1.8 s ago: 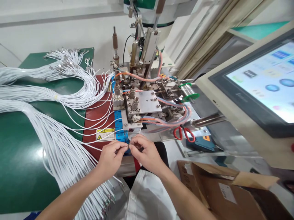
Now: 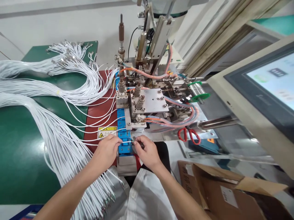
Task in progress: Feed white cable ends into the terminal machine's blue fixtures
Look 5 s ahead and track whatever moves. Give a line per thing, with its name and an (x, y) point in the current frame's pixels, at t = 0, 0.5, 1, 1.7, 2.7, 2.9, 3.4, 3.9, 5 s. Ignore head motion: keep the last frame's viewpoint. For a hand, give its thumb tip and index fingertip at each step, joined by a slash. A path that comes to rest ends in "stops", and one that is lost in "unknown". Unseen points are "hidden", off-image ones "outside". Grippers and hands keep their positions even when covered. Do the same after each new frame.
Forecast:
white cable: (92, 145) (92, 144) (95, 138) stops
white cable: hidden hidden (93, 156) (98, 146) (97, 146) (97, 148) (97, 147) (96, 146) (94, 146)
left hand: (118, 142)/(123, 143) (117, 142)/(123, 143) (114, 174)/(114, 180) (127, 150)/(133, 140) (125, 146)/(127, 147) (126, 149)/(130, 152) (125, 146)/(129, 148) (125, 145)/(127, 145) (120, 143)/(125, 142)
right hand: (136, 141)/(135, 144) (134, 136)/(136, 146) (152, 137)/(147, 145) (140, 143)/(136, 143) (131, 145)/(128, 146) (132, 148)/(130, 151) (131, 145)/(130, 148) (131, 144)/(129, 149) (135, 141)/(135, 145)

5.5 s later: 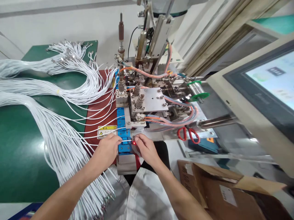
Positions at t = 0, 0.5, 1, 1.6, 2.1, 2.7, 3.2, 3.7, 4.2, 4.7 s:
white cable: (93, 145) (93, 145) (98, 141) stops
large bundle of white cables: (49, 123) (49, 123) (49, 123) (47, 119) (61, 120) stops
white cable: hidden hidden hidden hidden hidden (101, 161) (102, 147) (97, 156) stops
left hand: (119, 140)/(123, 142) (119, 141)/(122, 142) (106, 145)/(107, 137) (57, 119)/(32, 116) (66, 117)/(48, 109) (121, 168)/(119, 170) (133, 150)/(134, 147) (129, 144)/(131, 144) (127, 143)/(129, 145) (127, 144)/(129, 146)
right hand: (135, 137)/(135, 143) (134, 135)/(137, 145) (150, 136)/(145, 144) (157, 141)/(151, 149) (149, 141)/(144, 149) (152, 147)/(145, 153) (138, 146)/(136, 150) (136, 144)/(133, 145) (133, 142)/(130, 145) (133, 143)/(132, 148)

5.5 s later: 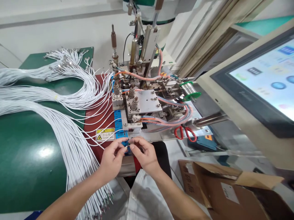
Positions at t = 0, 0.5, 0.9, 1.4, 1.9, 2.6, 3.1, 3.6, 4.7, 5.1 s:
white cable: (96, 158) (95, 158) (96, 158) (93, 154) (94, 149) (94, 149) (94, 149) (94, 149) (95, 149) (99, 144)
left hand: (125, 147)/(127, 140) (126, 148)/(128, 148) (126, 148)/(129, 140) (123, 147)/(125, 142) (118, 142)/(121, 144) (118, 143)/(122, 144) (117, 144)/(120, 145) (117, 145)/(120, 145) (117, 147)/(125, 140) (108, 153)/(115, 144)
right hand: (131, 145)/(129, 147) (131, 145)/(128, 145) (131, 144)/(131, 148) (133, 141)/(132, 145) (132, 141)/(132, 146) (132, 138)/(133, 147) (131, 138)/(134, 146) (138, 137)/(140, 146) (132, 136)/(135, 145) (144, 134)/(143, 143)

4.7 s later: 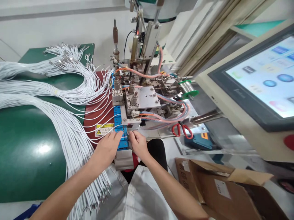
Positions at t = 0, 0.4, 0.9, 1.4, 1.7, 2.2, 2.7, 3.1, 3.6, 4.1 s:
white cable: (95, 142) (98, 138) stops
left hand: (116, 141)/(124, 135) (107, 147)/(114, 139) (119, 153)/(120, 157) (127, 142)/(130, 136) (126, 143)/(130, 140) (126, 142)/(130, 141) (126, 141)/(127, 142) (126, 146)/(126, 153) (124, 140)/(125, 145) (123, 139)/(125, 144)
right hand: (130, 131)/(133, 140) (143, 129)/(141, 138) (145, 135)/(140, 143) (134, 142)/(130, 143) (135, 139)/(131, 138) (136, 135)/(132, 138) (130, 139)/(128, 141) (130, 144)/(128, 147) (128, 138)/(127, 141) (127, 138)/(126, 140)

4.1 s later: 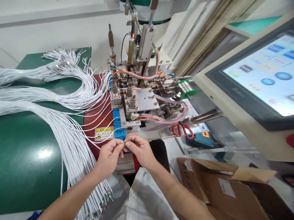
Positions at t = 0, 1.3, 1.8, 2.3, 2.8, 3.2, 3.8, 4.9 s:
left hand: (123, 143)/(125, 148) (125, 145)/(127, 138) (125, 145)/(126, 143) (126, 146)/(127, 147) (124, 143)/(125, 145) (126, 146)/(127, 147) (124, 147)/(125, 143) (115, 141)/(120, 142)
right hand: (127, 142)/(126, 144) (133, 143)/(130, 144) (130, 142)/(128, 140) (130, 144)/(125, 144) (134, 147)/(126, 141) (133, 142)/(128, 138) (132, 140)/(131, 143) (129, 136)/(131, 144)

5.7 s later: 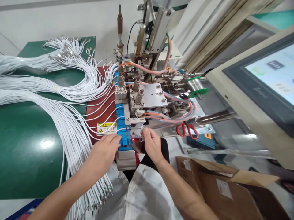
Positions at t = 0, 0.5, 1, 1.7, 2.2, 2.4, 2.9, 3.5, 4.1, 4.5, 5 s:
white cable: hidden (101, 150) (102, 141) (102, 142) (102, 142) (102, 142) (101, 141) (102, 141) (99, 140) (96, 142) (95, 143)
left hand: (117, 146)/(122, 142) (118, 161)/(120, 167) (132, 146)/(133, 142) (127, 142)/(130, 143) (127, 142)/(128, 145) (128, 143)/(130, 148) (126, 141)/(128, 141) (127, 143)/(130, 136) (125, 142)/(127, 135) (117, 138)/(123, 138) (117, 137)/(122, 138)
right hand: (145, 128)/(142, 137) (149, 135)/(144, 143) (136, 140)/(133, 144) (135, 140)/(132, 142) (133, 139)/(131, 141) (134, 141)/(132, 144) (133, 142)/(131, 145) (133, 141)/(132, 145) (136, 138)/(135, 141) (134, 137)/(133, 140) (134, 136)/(133, 138)

